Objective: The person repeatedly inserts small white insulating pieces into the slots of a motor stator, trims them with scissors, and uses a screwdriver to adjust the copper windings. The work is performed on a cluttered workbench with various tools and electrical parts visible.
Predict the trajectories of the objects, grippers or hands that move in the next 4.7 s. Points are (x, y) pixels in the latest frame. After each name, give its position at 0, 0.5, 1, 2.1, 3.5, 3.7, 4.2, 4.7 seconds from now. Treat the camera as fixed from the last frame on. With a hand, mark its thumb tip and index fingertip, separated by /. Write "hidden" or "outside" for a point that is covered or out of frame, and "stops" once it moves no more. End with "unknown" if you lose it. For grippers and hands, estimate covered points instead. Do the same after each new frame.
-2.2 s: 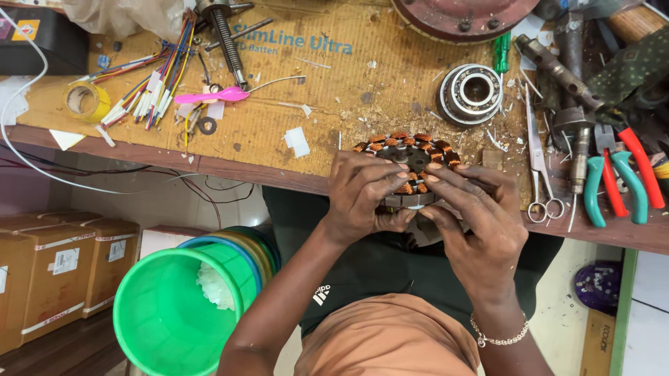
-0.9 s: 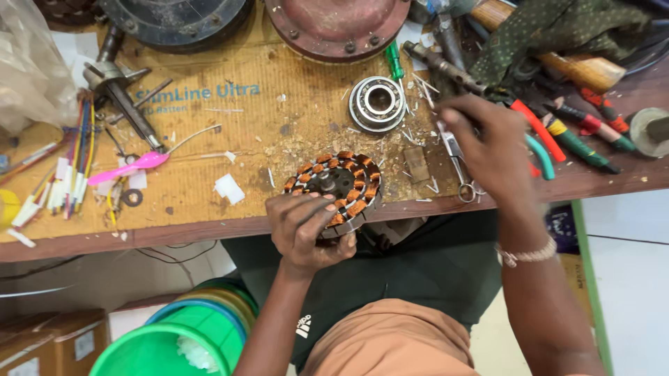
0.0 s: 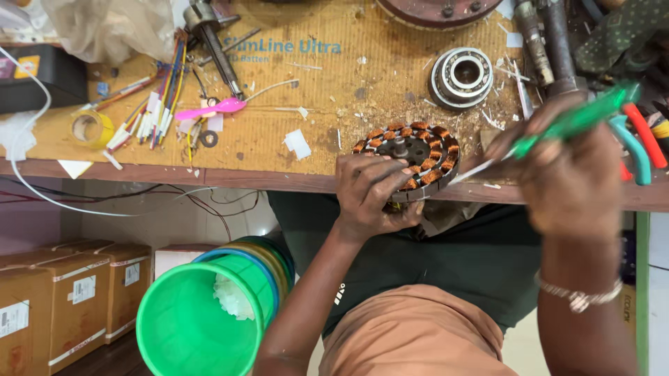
green-handled screwdriver: (549, 133) (521, 221) (496, 243) (498, 124) (475, 123) (611, 137) (470, 216) (540, 222)
right hand: (543, 143)/(541, 133) (493, 219)/(514, 206) (460, 225)/(491, 220) (491, 135)/(490, 123) (458, 150)/(466, 123) (546, 145)/(556, 132) (429, 191)/(437, 168) (499, 197)/(507, 166)

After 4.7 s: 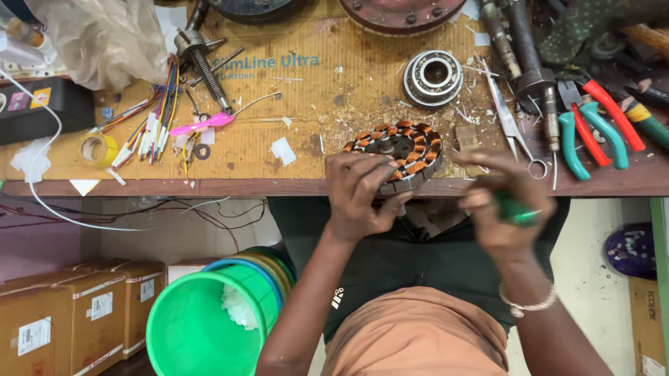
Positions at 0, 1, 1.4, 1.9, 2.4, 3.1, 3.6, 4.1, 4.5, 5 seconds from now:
motor stator with copper windings: (395, 155) (401, 149) (399, 148) (399, 146) (401, 151) (374, 110) (359, 122) stops
green-handled screwdriver: (507, 207) (512, 194) (491, 205) (481, 192) (520, 194) (476, 65) stops
steel scissors: (508, 125) (508, 125) (508, 125) (508, 125) (508, 125) (508, 125) (537, 123) (532, 200) (520, 208) (501, 222)
left hand: (406, 189)/(392, 165) (396, 190)/(426, 155) (407, 188)/(434, 154) (395, 191)/(426, 155) (397, 194)/(418, 156) (349, 135)/(361, 95) (310, 163)/(289, 123) (309, 200)/(293, 165) (289, 196)/(288, 189) (289, 208)/(282, 203)
right hand: (472, 186)/(479, 156) (504, 196)/(545, 177) (461, 197)/(487, 176) (448, 189)/(467, 165) (507, 189)/(524, 173) (532, 149)/(553, 127) (515, 189)/(533, 172) (518, 201)/(531, 191) (518, 208)/(527, 199) (460, 230)/(466, 215)

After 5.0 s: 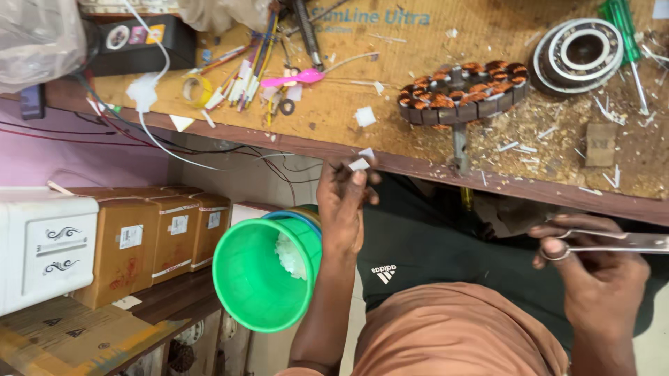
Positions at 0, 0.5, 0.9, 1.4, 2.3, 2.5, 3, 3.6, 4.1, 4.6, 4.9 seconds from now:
steel scissors: (612, 243) (584, 249) (491, 241) (491, 243) outside outside outside stops
small white insulating piece: (359, 165) (421, 198) (466, 204) (480, 205) (476, 192) (483, 204) (482, 209) (487, 211) (484, 195) (511, 201) (506, 212)
left hand: (361, 174)/(354, 168) (412, 197)/(415, 192) (458, 200)/(459, 194) (471, 200)/(474, 196) (464, 194)/(468, 178) (471, 205)/(475, 198) (470, 212)/(478, 206) (476, 210)/(479, 205) (480, 197)/(477, 191) (509, 210)/(507, 200) (487, 213)/(486, 207)
right hand: (549, 239)/(561, 224) (513, 258)/(508, 241) (482, 312)/(469, 265) (484, 323)/(469, 274) outside outside (495, 218)/(500, 202) (492, 218)/(504, 213) (492, 200)/(500, 189) (514, 196)/(522, 180) (512, 215)/(526, 209)

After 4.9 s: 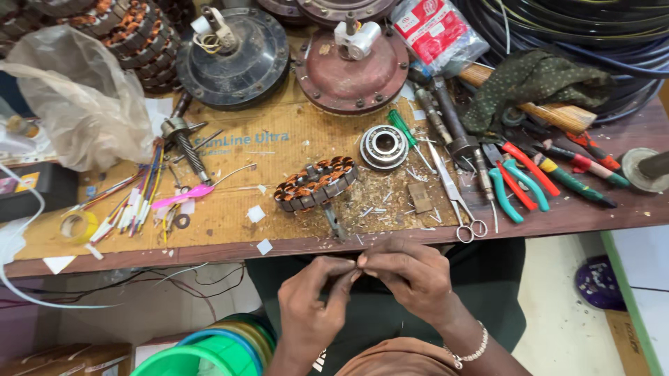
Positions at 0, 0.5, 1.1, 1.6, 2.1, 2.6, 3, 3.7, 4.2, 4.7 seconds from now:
motor stator with copper windings: (316, 184) (316, 184) (316, 184) (316, 184) (316, 184) (316, 184) (316, 184) (326, 168) (327, 165) (324, 157)
small white insulating piece: (360, 266) (353, 283) (353, 273) (356, 284) (371, 314) (368, 293) (397, 252) (344, 162) (344, 160) (343, 170)
left hand: (350, 271)/(345, 267) (344, 288)/(346, 284) (343, 276)/(340, 277) (347, 286)/(342, 280) (367, 321)/(363, 298) (362, 308)/(357, 294) (348, 268)/(336, 220) (332, 185)/(320, 132) (332, 181)/(320, 142) (327, 169)/(312, 125)
right hand: (365, 267)/(368, 260) (360, 292)/(365, 284) (360, 276)/(365, 262) (362, 291)/(366, 273) (378, 305)/(377, 300) (374, 296)/(376, 292) (403, 251)/(401, 242) (351, 157)/(354, 156) (352, 154)/(351, 153) (353, 164)/(350, 159)

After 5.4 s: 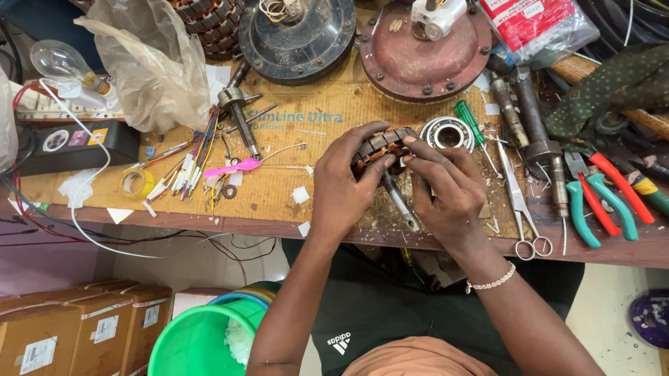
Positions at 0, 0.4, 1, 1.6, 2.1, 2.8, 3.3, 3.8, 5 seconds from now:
motor stator with copper windings: (386, 149) (386, 150) (387, 149) (394, 156) (395, 154) (389, 159) (398, 162) (406, 156) (403, 175)
small white insulating piece: (402, 162) (399, 166) (393, 167) (413, 157) (409, 155) (404, 161) (405, 170) (410, 164) (399, 188)
left hand: (390, 160)/(382, 124) (393, 161)/(385, 124) (391, 162)/(392, 124) (399, 168)/(398, 133) (400, 168)/(399, 131) (399, 169)/(394, 131) (400, 176)/(402, 142) (406, 172)/(405, 141) (396, 194)/(400, 155)
right hand: (416, 164)/(409, 159) (414, 168)/(408, 165) (407, 167)/(408, 161) (421, 152)/(423, 149) (420, 157)/(419, 149) (412, 165)/(413, 152) (422, 177)/(418, 168) (422, 173)/(418, 164) (405, 182)/(400, 180)

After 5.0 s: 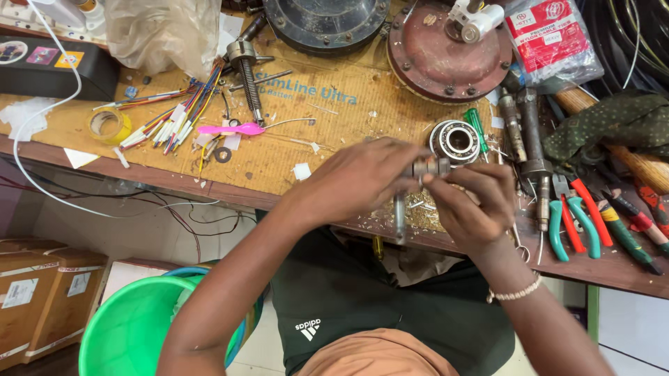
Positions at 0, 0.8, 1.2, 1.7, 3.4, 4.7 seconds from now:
motor stator with copper windings: (418, 168) (399, 189) (399, 190) (395, 188) (377, 145) (377, 145)
steel scissors: (516, 238) (516, 238) (516, 238) (516, 238) hidden (396, 287)
small white insulating piece: (421, 181) (402, 213) hidden hidden hidden hidden
small white insulating piece: (305, 205) (305, 205) (305, 205) (305, 205) (283, 221) (375, 252)
left hand: (416, 186)/(428, 147) (398, 210)/(390, 182) (404, 220)/(391, 194) (371, 214)/(391, 185) (287, 226)/(282, 210) (374, 243)/(374, 245)
right hand: (427, 176)/(427, 173) (402, 212)/(411, 180) (404, 217)/(413, 192) (454, 224)/(464, 200) unknown

